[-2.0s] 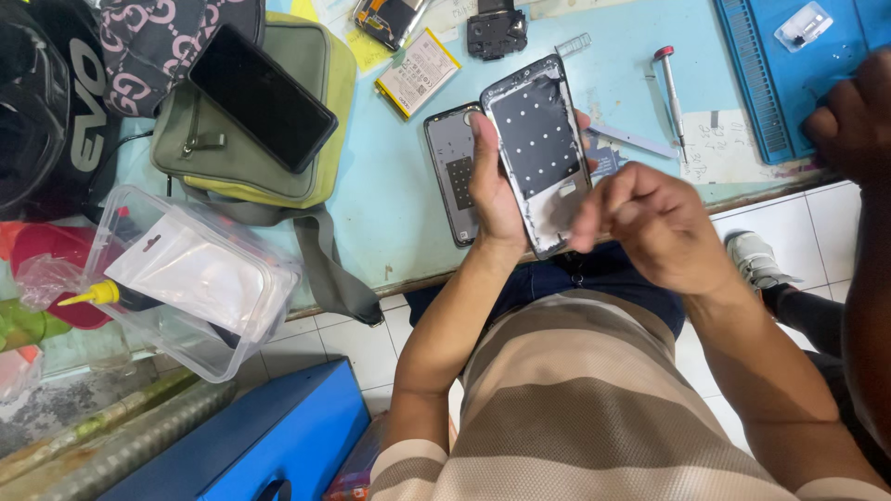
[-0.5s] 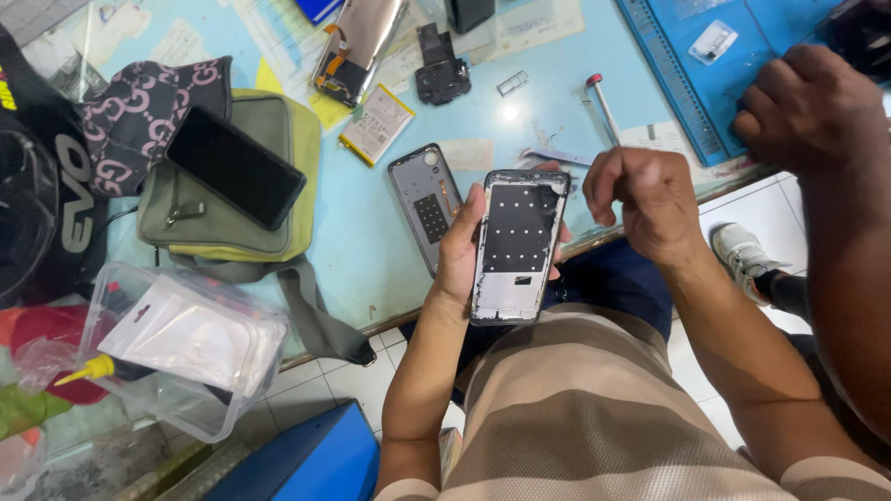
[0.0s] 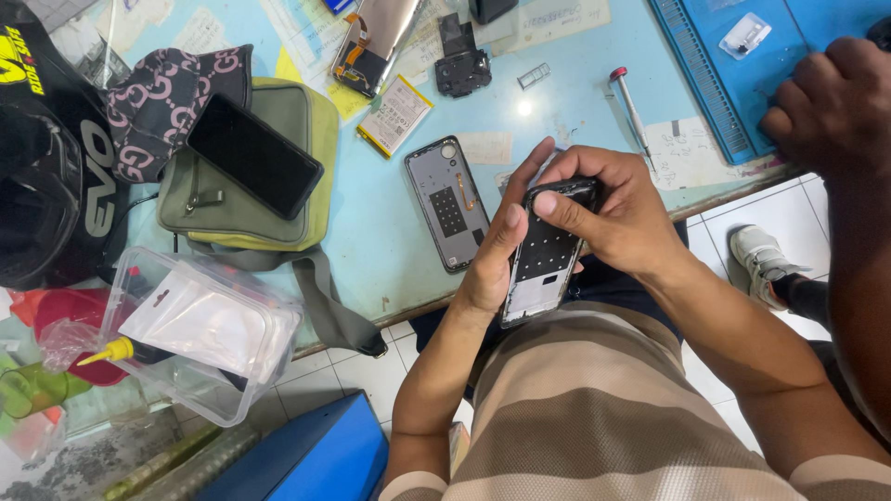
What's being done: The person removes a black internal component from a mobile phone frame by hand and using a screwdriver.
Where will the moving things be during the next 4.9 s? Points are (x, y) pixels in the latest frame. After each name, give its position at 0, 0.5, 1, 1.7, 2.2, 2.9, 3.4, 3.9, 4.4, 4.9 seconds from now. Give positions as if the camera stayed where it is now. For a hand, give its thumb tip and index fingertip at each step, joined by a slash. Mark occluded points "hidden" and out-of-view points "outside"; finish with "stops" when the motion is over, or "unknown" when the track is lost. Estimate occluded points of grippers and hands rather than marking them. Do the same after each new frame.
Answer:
phone mid-frame with black dotted panel: (548, 253) (626, 140) (618, 170) (560, 195) (527, 225) (488, 196) (516, 190) (481, 235) (530, 281) (538, 288)
left hand: (512, 208)/(544, 143) (478, 214)/(522, 150) (542, 202)/(543, 176) (447, 219)/(437, 201) (513, 261)/(502, 228) (492, 234)/(471, 213) (496, 238)/(445, 189) (425, 217)/(516, 182) (467, 232)/(575, 227) (478, 244)/(578, 246)
right hand: (542, 201)/(541, 193) (702, 80)/(692, 74) (685, 135)/(673, 126) (636, 187)/(638, 181) (594, 203)/(592, 170) (555, 254)/(542, 242) (555, 262)/(564, 243) (630, 247)/(598, 242) (601, 209)/(582, 193) (577, 210)/(563, 203)

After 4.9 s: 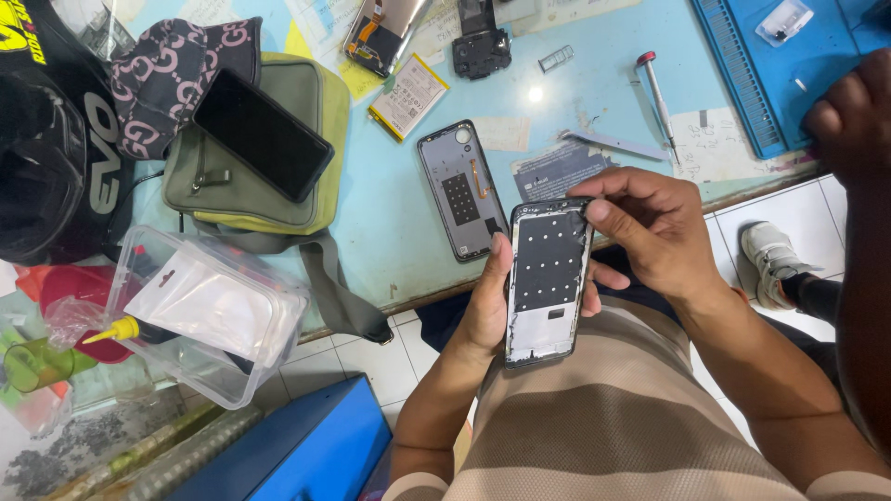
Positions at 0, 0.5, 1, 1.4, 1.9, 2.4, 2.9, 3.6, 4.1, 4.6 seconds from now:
phone mid-frame with black dotted panel: (547, 283) (527, 275) (502, 262) (486, 193) (485, 197) (472, 202) (510, 203) (538, 213) (536, 211) (502, 200)
left hand: (489, 233)/(592, 241) (475, 221)/(535, 182) (453, 214)/(504, 173) (407, 190)/(445, 124) (517, 205)/(496, 141) (504, 209)/(481, 145) (546, 234)/(544, 197) (567, 260)/(562, 215) (535, 253)/(554, 219) (475, 218)/(526, 154)
right hand: (594, 202)/(579, 194) (619, 185)/(623, 163) (622, 193)/(617, 175) (558, 240)/(548, 238) (571, 240)/(569, 221) (576, 220)/(573, 207) (565, 209)/(566, 193) (565, 213)/(586, 208) (590, 219)/(595, 214) (683, 228)/(677, 243)

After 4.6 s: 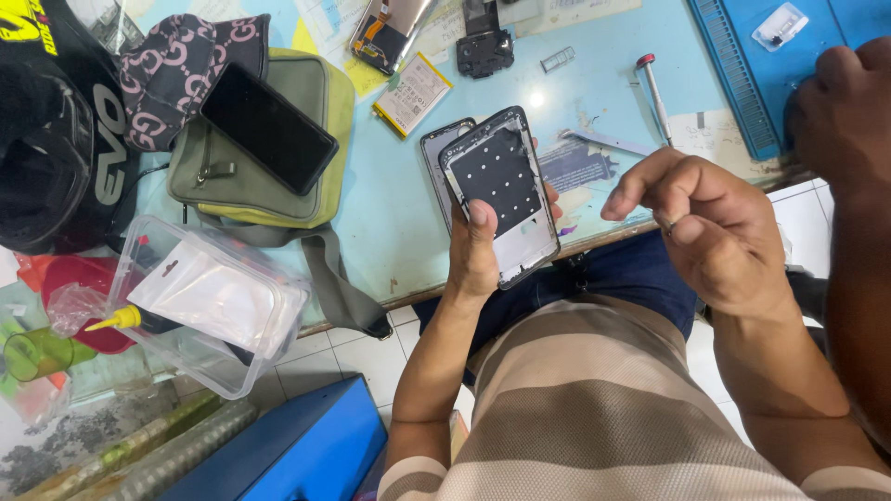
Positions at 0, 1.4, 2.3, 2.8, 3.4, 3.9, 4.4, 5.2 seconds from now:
phone mid-frame with black dotted panel: (501, 196) (542, 236) (541, 252) (545, 262) (531, 240) (495, 213) (531, 219) (535, 229)
left hand: (474, 212)/(525, 152) (549, 288)/(567, 247) (514, 282)/(570, 242) (519, 301)/(570, 253) (521, 283)/(547, 256) (468, 224)/(515, 157) (547, 264)/(547, 205) (577, 276)/(560, 213)
right hand: (677, 223)/(671, 238) (584, 189)/(588, 173) (598, 203)/(610, 195) (621, 217)/(624, 214) (596, 206)/(612, 208) (585, 228)/(596, 226) (569, 239)/(570, 229) (566, 241)/(570, 227)

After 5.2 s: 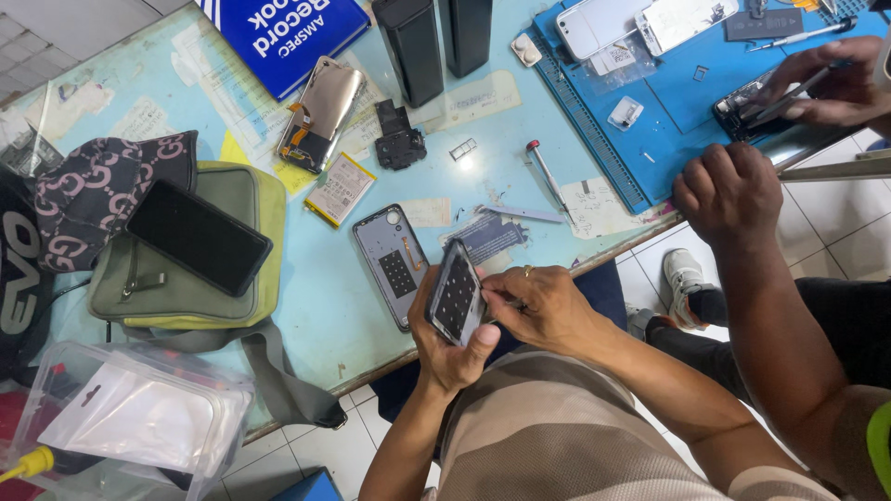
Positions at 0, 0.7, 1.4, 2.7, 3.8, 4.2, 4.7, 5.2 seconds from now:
phone mid-frame with black dotted panel: (457, 294) (461, 296) (455, 299) (439, 301) (411, 218) (411, 211) (433, 209) (440, 209)
left hand: (496, 332)/(476, 277) (509, 330)/(472, 265) (499, 337)/(479, 266) (488, 332)/(442, 256) (379, 219)/(430, 167) (386, 223)/(431, 173) (462, 244)/(457, 206) (459, 240)/(467, 210)
right hand: (487, 300)/(488, 287) (485, 290)/(498, 283) (494, 295)/(502, 283) (464, 279)/(482, 271) (509, 232)/(506, 237) (475, 237)/(478, 227) (466, 249)/(467, 238) (474, 233)/(488, 236)

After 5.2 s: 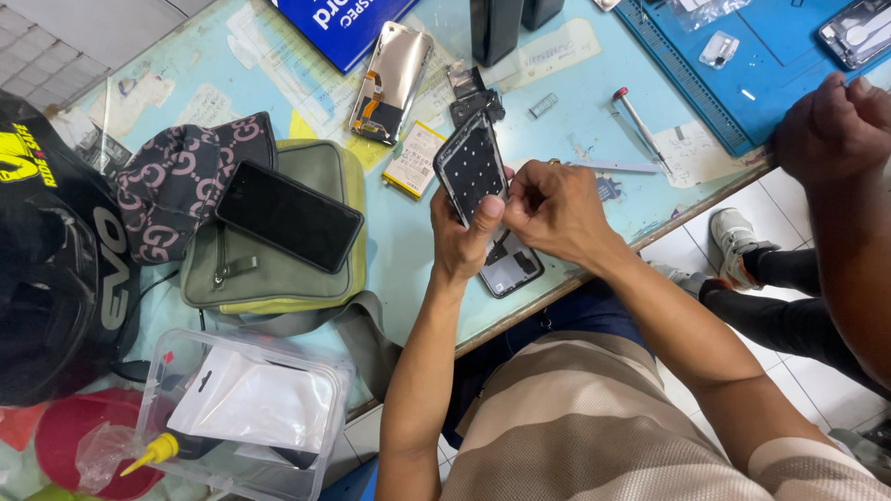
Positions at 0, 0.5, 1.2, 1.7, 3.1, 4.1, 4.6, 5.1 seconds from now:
phone mid-frame with black dotted panel: (473, 173) (463, 172) (444, 181) (477, 176) (463, 190) (440, 190) (451, 181) (452, 185)
left hand: (497, 202)/(501, 172) (500, 205)/(489, 166) (433, 198)/(448, 139) (443, 185)/(439, 137) (387, 180)/(474, 142) (359, 182)/(440, 138) (379, 204)/(447, 130) (354, 192)/(445, 128)
right hand: (508, 196)/(522, 199) (499, 205)/(504, 188) (508, 182)/(514, 182) (529, 184)/(522, 185) outside outside/(770, 81) (529, 225)/(517, 223) (511, 231)/(515, 231)

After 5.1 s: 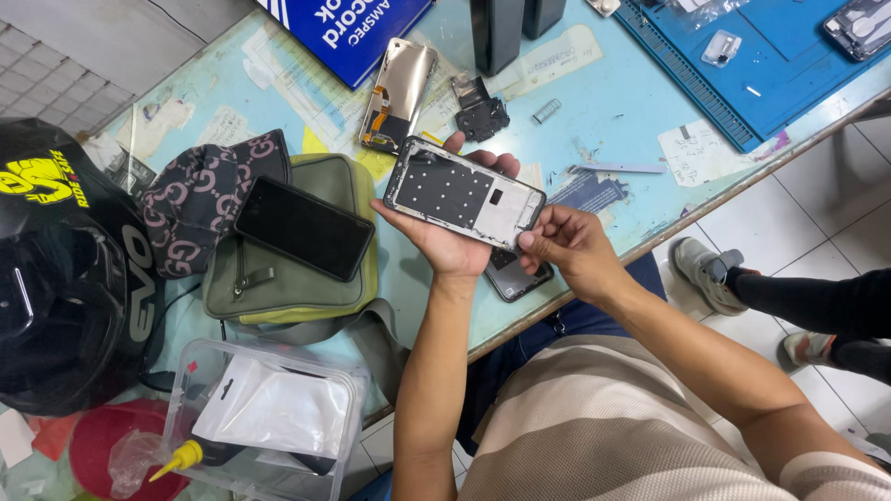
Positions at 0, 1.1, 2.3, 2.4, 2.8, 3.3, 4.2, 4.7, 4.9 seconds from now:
phone mid-frame with black dotted panel: (465, 193) (436, 200) (443, 203) (445, 208) (436, 205) (472, 220) stops
blue and yellow electric screwdriver tool: hidden hidden (587, 233) (590, 249) (562, 274) (562, 280) (553, 283) (552, 289) (552, 293)
left hand: (369, 203)/(457, 137) (344, 211)/(420, 145) (360, 169)/(454, 144) (365, 167)/(461, 148) (353, 175)/(444, 143) (413, 161)/(507, 173) stops
right hand: (525, 237)/(529, 237) (736, 145)/(672, 117) (626, 240)/(576, 230) (630, 245)/(573, 242) (598, 268)/(533, 266) (559, 293)/(559, 260) (548, 300)/(547, 258) (549, 308)/(543, 266) (549, 313)/(544, 270)

